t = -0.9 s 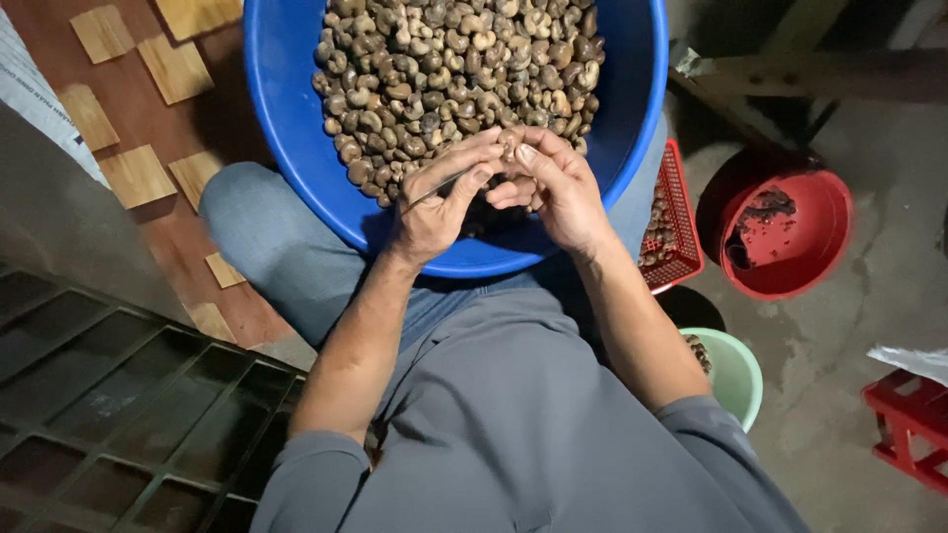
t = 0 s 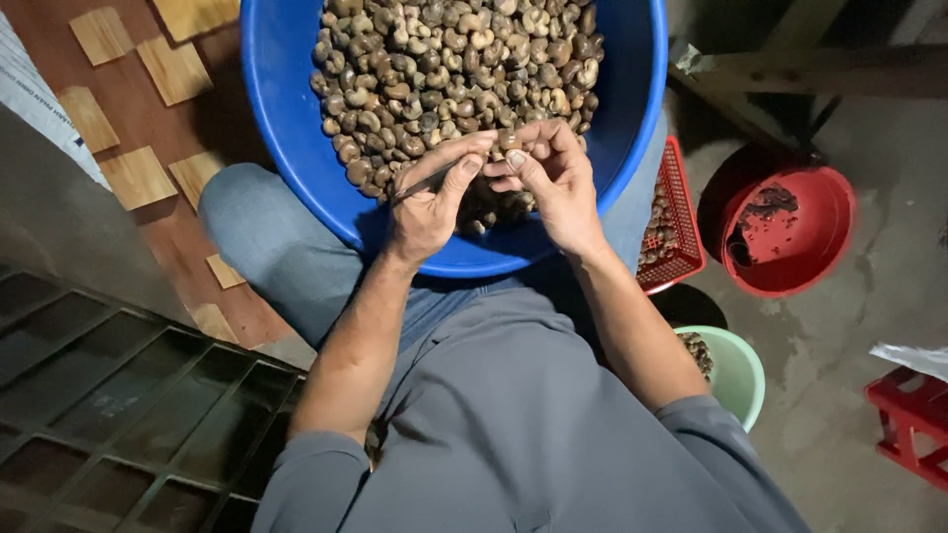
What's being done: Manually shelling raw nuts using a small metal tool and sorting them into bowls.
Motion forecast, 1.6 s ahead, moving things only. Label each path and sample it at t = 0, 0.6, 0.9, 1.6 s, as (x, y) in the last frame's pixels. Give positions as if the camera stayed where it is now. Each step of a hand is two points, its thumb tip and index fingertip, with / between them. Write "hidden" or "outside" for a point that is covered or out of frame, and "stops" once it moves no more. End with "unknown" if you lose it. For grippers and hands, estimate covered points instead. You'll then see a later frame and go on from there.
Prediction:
right hand: (518, 155)/(518, 135) (495, 165)/(509, 130) stops

